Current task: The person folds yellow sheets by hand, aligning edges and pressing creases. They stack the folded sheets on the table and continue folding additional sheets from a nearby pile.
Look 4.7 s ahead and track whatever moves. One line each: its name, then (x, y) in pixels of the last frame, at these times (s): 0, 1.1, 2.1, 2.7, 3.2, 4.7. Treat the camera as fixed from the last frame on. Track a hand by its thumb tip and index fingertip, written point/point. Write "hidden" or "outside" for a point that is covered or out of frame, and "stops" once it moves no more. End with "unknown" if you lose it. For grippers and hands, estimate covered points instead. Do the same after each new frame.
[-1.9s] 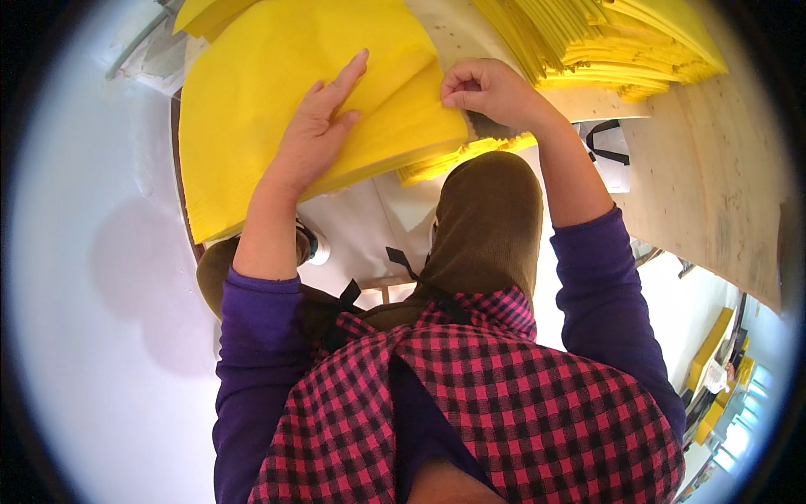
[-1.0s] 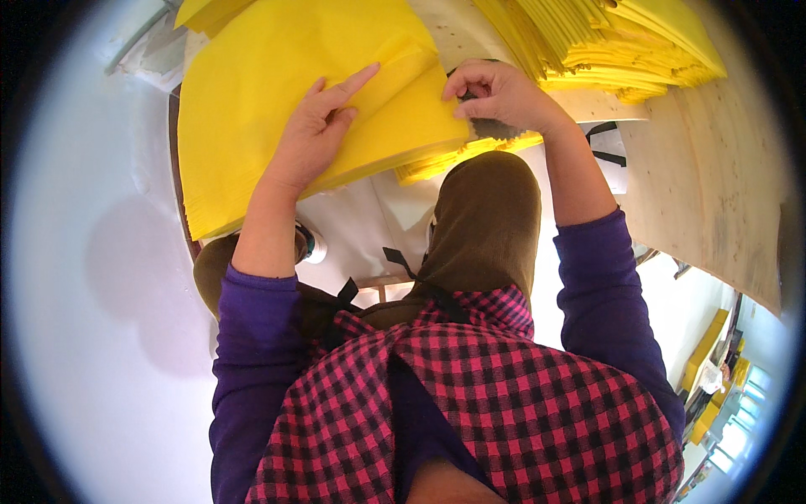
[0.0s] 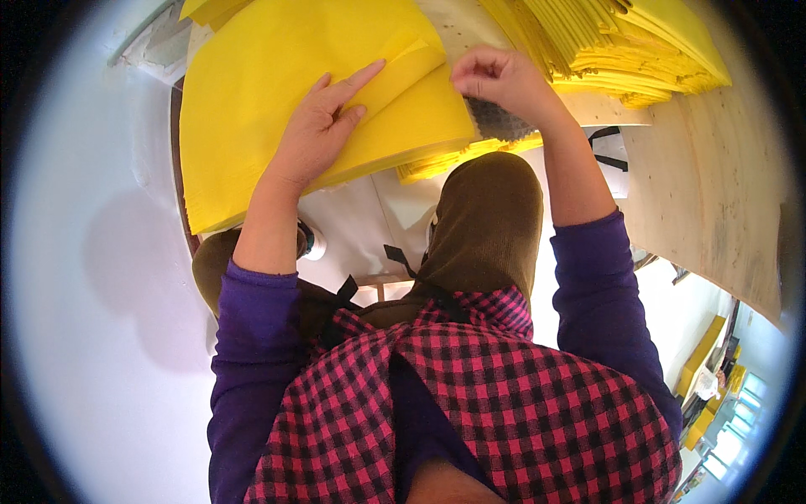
left hand: (357, 112)/(380, 64) (359, 105)/(386, 61) (359, 104)/(391, 89) (378, 124)/(376, 116) (374, 124)/(372, 114) (372, 117)/(367, 112)
right hand: (453, 83)/(451, 75) (455, 103)/(457, 98) (445, 80)/(449, 81) (432, 64)/(437, 65) (471, 90)/(469, 82) (437, 67)/(442, 67)

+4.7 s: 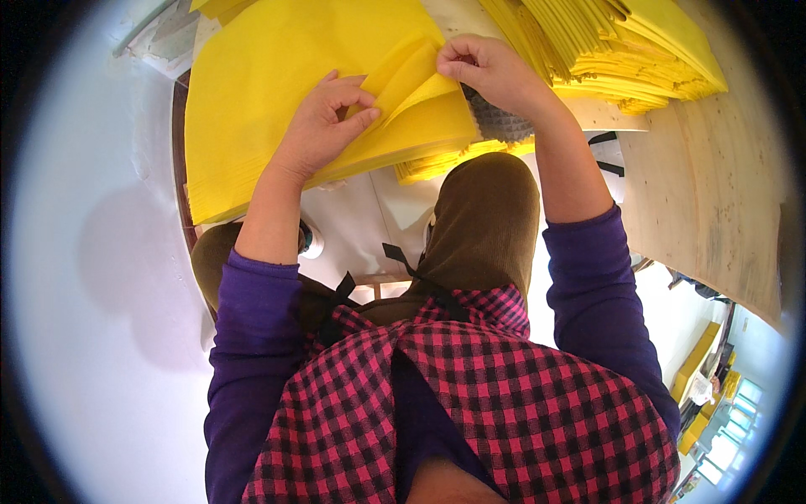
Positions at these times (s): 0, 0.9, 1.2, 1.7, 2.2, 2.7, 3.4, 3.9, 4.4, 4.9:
right hand: (441, 67)/(446, 68) (464, 106)/(466, 99) (459, 120)/(458, 107) (479, 92)/(482, 83) (498, 97)/(501, 92) (461, 120)/(461, 111) (438, 66)/(443, 63) (467, 116)/(466, 107) (457, 102)/(461, 99) (447, 78)/(455, 77)

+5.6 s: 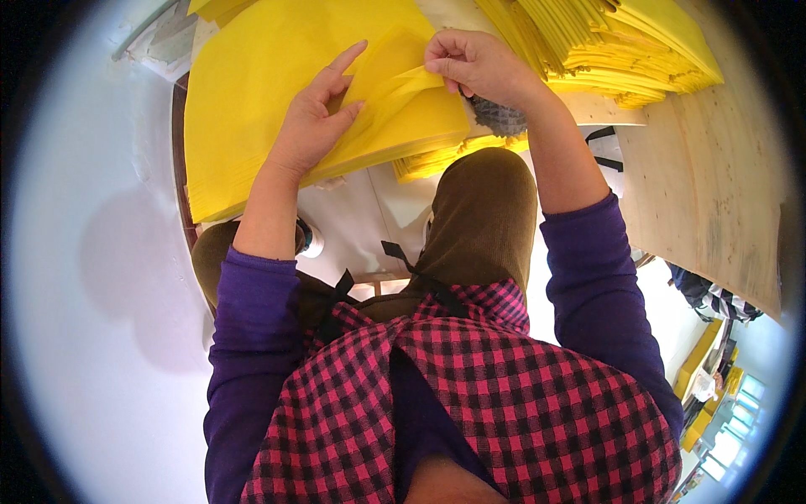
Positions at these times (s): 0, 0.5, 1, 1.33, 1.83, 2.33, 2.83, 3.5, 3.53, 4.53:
left hand: (360, 106)/(363, 56) (359, 103)/(374, 88) (367, 114)/(362, 104) (366, 109)/(356, 107) (366, 104)/(366, 68) (361, 97)/(380, 77) (360, 99)/(380, 91) (360, 100)/(379, 93) (360, 99)/(379, 93) (372, 122)/(379, 93)
right hand: (426, 65)/(433, 70) (424, 60)/(432, 65) (416, 51)/(418, 55) (445, 55)/(441, 43) (454, 112)/(454, 103) (455, 122)/(453, 107) (457, 106)/(460, 101) (497, 93)/(498, 91) (497, 92)/(498, 90) (433, 63)/(437, 56)

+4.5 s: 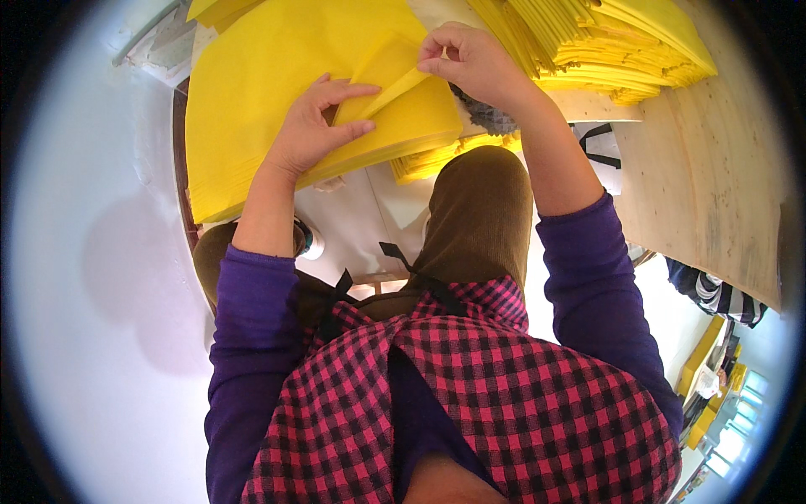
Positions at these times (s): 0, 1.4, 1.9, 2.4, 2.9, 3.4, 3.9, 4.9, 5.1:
bundle of yellow sheets: (314, 74) (302, 70) (296, 64) (294, 71) (289, 79) (283, 77) (285, 76) (290, 78) (293, 78)
left hand: (368, 123)/(375, 95) (363, 117)/(361, 58) (365, 118)/(379, 63) (243, 182)/(252, 133) (200, 191)/(209, 160) (188, 177)/(189, 164) (182, 167)/(183, 154) (187, 158)/(197, 155) (194, 157)/(202, 159)
right hand: (426, 64)/(431, 57) (413, 57)/(410, 27) (421, 91)/(408, 65) (424, 87)/(421, 75) (435, 88)/(429, 75) (444, 82)/(443, 72) (442, 72)/(436, 67) (434, 68)/(436, 68) (435, 71)/(442, 72)

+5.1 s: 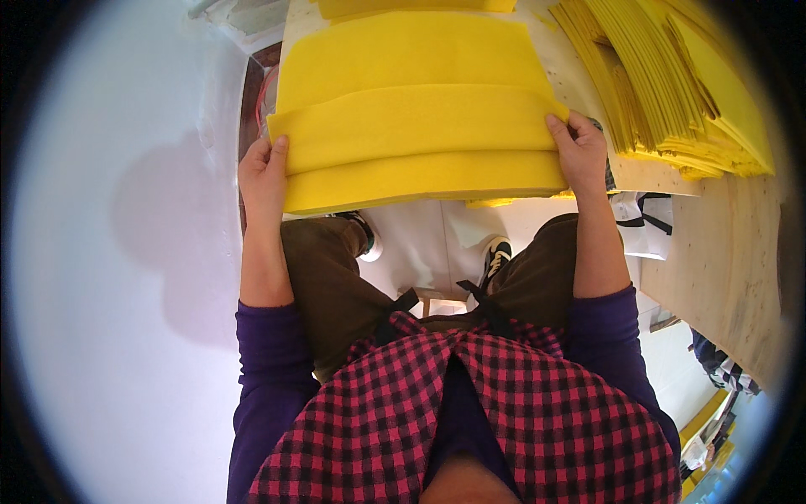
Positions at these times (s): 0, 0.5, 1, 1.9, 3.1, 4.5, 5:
left hand: (281, 138)/(287, 140) (283, 135)/(288, 140) (283, 132)/(287, 139) (284, 131)/(284, 140) (283, 131)/(286, 135) (448, 118)/(429, 79) (373, 124)/(341, 92)
right hand: (547, 118)/(550, 119) (565, 109)/(576, 94) (347, 202)/(350, 132) (391, 170)/(401, 108) (524, 83)/(533, 64) (478, 127)/(503, 86) (417, 140)/(440, 86)

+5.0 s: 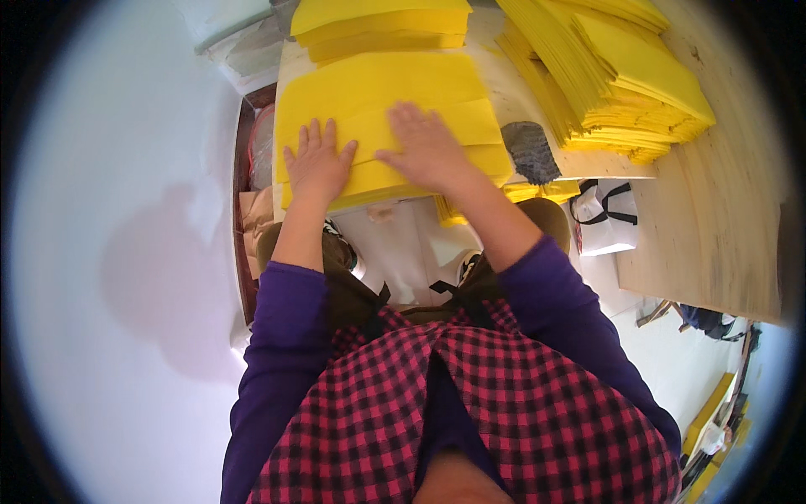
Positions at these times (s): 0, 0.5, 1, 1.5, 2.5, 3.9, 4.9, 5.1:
bundle of yellow sheets: (384, 105) (383, 104) (384, 105) (381, 103) (386, 105) (389, 77) stops
right hand: (387, 153)/(403, 111) (468, 148)/(489, 115) (515, 140)/(498, 147) (492, 108)/(488, 109) (497, 116)/(497, 111) (485, 82)/(483, 74) (476, 66)/(474, 65) (479, 67)/(477, 64)

